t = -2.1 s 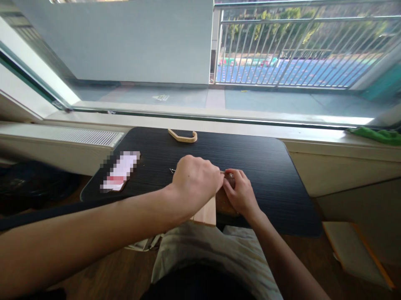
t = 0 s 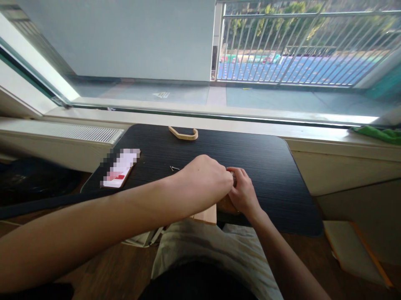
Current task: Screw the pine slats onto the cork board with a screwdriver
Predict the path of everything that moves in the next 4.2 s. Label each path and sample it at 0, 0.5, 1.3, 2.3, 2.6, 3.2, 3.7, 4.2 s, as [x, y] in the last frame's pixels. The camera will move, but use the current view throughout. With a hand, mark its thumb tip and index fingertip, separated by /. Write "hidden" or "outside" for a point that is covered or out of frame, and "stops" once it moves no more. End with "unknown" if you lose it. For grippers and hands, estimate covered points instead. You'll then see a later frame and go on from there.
black-handled screwdriver: hidden [222, 172] hidden hidden hidden [223, 172] [220, 186] [162, 164]
left hand: [217, 185]/[214, 186] [219, 179]/[205, 180] [220, 177]/[208, 181] [218, 185]/[211, 186] [214, 184]/[210, 188] [212, 185]/[213, 189] [223, 192]/[217, 189] [165, 168]/[168, 158]

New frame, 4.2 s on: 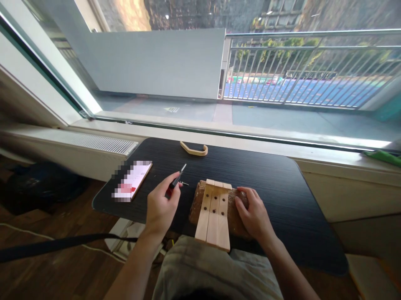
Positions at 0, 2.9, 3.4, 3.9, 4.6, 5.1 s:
black-handled screwdriver: [176, 180] [190, 193] stops
curved pine slat: [194, 152] [272, 181] [261, 187] [292, 211] [231, 211] [235, 210]
right hand: [237, 197]/[236, 191] [269, 192]/[265, 182] [262, 206]/[255, 197] [275, 214]/[274, 191] [236, 181]/[241, 188] [236, 188]/[234, 181]

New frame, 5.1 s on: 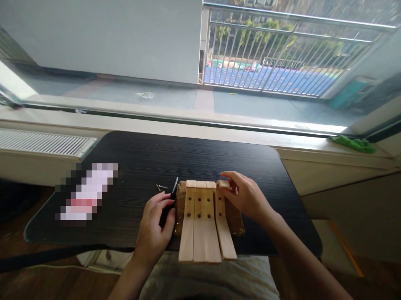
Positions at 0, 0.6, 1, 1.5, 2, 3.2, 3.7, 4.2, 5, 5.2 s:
black-handled screwdriver: [174, 193] [174, 193] [174, 193] [174, 193] [174, 193] [174, 193] [174, 193] [174, 193] [183, 181] [186, 180]
left hand: [171, 208]/[172, 203] [176, 216]/[184, 200] [176, 216]/[184, 200] [174, 216]/[183, 198] [175, 217]/[187, 198] [156, 195]/[158, 187] [160, 191]/[161, 189] [148, 198]/[156, 190] [126, 202]/[131, 202] [133, 201]/[134, 198]
right hand: [221, 187]/[219, 178] [225, 191]/[221, 186] [222, 191]/[220, 189] [233, 192]/[232, 179] [221, 208]/[224, 189] unknown

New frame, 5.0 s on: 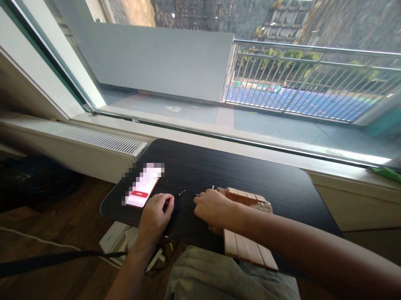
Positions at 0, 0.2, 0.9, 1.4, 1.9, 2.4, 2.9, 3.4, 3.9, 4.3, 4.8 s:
black-handled screwdriver: [212, 189] [215, 189] [222, 179] [314, 219] [305, 228] [284, 223] [278, 223] [266, 233] [262, 233] [259, 230] [286, 226]
small silver screw: hidden hidden [186, 197] [187, 195] [246, 206] [260, 211] [258, 212] [259, 210] [256, 210] [255, 211] hidden
left hand: [172, 198]/[173, 200] [174, 199]/[174, 196] [180, 196]/[181, 195] [185, 198]/[182, 198] [236, 208]/[237, 206] [252, 215]/[257, 217] [253, 214]/[253, 216] [256, 213]/[256, 214] [254, 213]/[253, 217] stops
right hand: [206, 220]/[204, 217] [200, 214]/[201, 216] [230, 184]/[226, 176] [333, 217]/[336, 213] [318, 222]/[315, 218] [295, 217]/[289, 214] [288, 216]/[281, 213] [268, 226]/[258, 214] [265, 228]/[256, 214] [261, 231]/[254, 212] [284, 215]/[286, 230]

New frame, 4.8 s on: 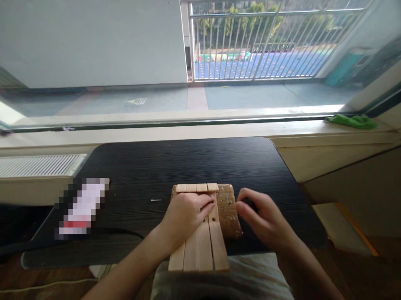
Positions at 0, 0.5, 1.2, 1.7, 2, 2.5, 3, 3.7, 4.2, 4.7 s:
black-handled screwdriver: [248, 204] [246, 179] [232, 186] [229, 187] [225, 190] [224, 189] [222, 191] [216, 192] [216, 192] [208, 195]
left hand: [212, 203]/[214, 203] [213, 201]/[213, 203] [213, 202]/[211, 208] [209, 220]/[206, 224] [212, 227]/[216, 219] [210, 219]/[215, 214] [210, 221]/[214, 216] [214, 224]/[212, 217] [213, 222]/[212, 217] [212, 220]/[212, 216]
right hand: [234, 201]/[239, 215] [250, 162]/[250, 192] [235, 172]/[237, 197] [231, 173]/[232, 199] [226, 175]/[225, 202] [224, 175]/[224, 201] [223, 176]/[224, 202] [214, 179]/[217, 204] [214, 179]/[217, 205] [212, 179]/[206, 197]

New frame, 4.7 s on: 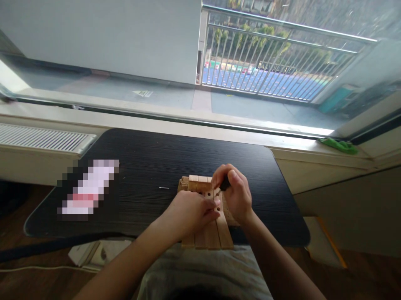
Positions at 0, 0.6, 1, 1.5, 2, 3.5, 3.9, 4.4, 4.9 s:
black-handled screwdriver: [224, 184] [230, 182] [232, 182] [229, 183] stops
left hand: [216, 211]/[215, 208] [197, 185]/[189, 165] [198, 188]/[189, 172] [196, 188]/[193, 178] [194, 186]/[187, 169] [218, 206]/[212, 180] [218, 207]/[212, 183] [219, 208]/[213, 183] [220, 208]/[213, 188]
right hand: [230, 170]/[221, 186] [234, 182]/[220, 164] [238, 181]/[224, 169] [236, 183]/[220, 168] [234, 183]/[225, 180] [232, 184]/[214, 170] [229, 183]/[217, 177] [225, 186]/[220, 183] [223, 185]/[228, 184]

